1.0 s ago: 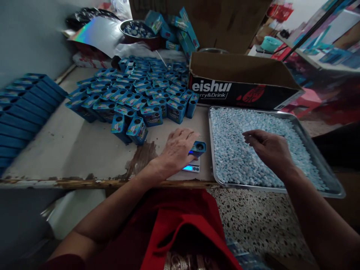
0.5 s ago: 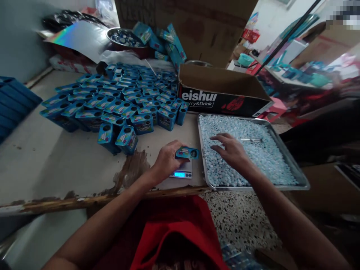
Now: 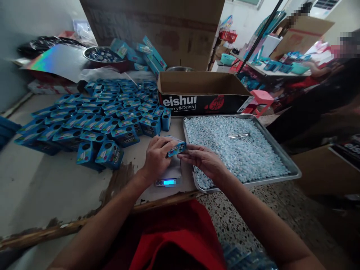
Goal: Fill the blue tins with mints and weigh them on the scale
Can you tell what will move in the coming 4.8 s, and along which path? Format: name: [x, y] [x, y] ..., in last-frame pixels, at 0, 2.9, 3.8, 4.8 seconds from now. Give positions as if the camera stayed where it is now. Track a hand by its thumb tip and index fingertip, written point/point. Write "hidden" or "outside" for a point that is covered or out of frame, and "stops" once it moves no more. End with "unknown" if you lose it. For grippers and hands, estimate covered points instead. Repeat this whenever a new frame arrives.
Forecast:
blue mint tin: hidden [2, 87] [169, 162] [168, 162]
handful of pale blue mints: hidden hidden [226, 143] [186, 145]
left hand: [172, 151]/[178, 144] [12, 86]/outside [166, 167]/[170, 159] [137, 169]/[137, 158]
right hand: [187, 152]/[182, 147] [213, 146]/[213, 139] [218, 140]/[221, 137] [182, 151]/[181, 147]

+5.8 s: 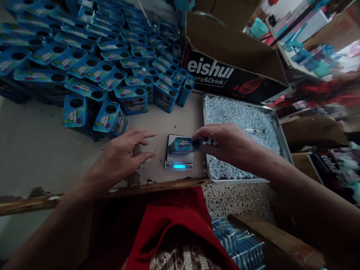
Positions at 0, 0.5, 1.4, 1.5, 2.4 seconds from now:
handful of pale blue mints: [209, 142] [214, 139] [222, 135] [217, 135] hidden
left hand: [155, 153]/[156, 135] [158, 155]/[158, 136] [177, 158]/[173, 137] [176, 158]/[172, 136] [167, 155]/[165, 135]
right hand: [201, 146]/[193, 145] [210, 137]/[208, 134] [218, 141]/[213, 132] [213, 141]/[208, 136] [213, 131]/[207, 124]

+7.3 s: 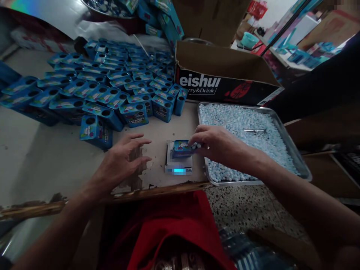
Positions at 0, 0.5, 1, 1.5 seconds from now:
left hand: [151, 156]/[150, 143] [159, 157]/[157, 143] [175, 155]/[169, 133] [192, 150]/[191, 140]
right hand: [196, 148]/[189, 149] [219, 140]/[219, 136] [196, 142]/[198, 139] [219, 132]/[215, 128]

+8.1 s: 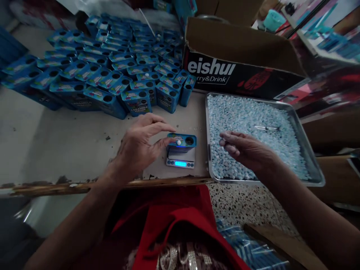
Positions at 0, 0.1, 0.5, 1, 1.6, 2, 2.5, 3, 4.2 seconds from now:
blue mint tin: [182, 143] [182, 143] [185, 142] [181, 142] [181, 142] [181, 142] [181, 142] [181, 142] [134, 141]
handful of pale blue mints: [225, 142] [225, 145] [227, 144] [203, 134] [197, 134] [196, 135] hidden hidden hidden
left hand: [173, 139]/[174, 131] [179, 140]/[180, 135] [193, 141]/[195, 139] [138, 140]/[139, 137] [136, 139]/[134, 130] [141, 141]/[140, 132] [141, 142]/[140, 132] [152, 149]/[152, 138] [130, 147]/[134, 134]
right hand: [222, 138]/[222, 136] [222, 138]/[221, 141] [224, 140]/[219, 137] [197, 141]/[191, 142] [193, 140]/[189, 140] [194, 139]/[188, 141] [200, 133]/[193, 137] [226, 146]/[223, 142] [207, 120]/[204, 118]

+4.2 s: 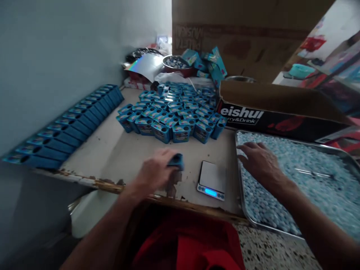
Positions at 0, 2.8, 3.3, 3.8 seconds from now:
bunch of blue mint tins: [160, 116] hidden hidden [176, 136]
right hand: [238, 152]/[234, 150] [254, 174]/[255, 167] [265, 164]/[268, 167] [270, 173]/[271, 173]

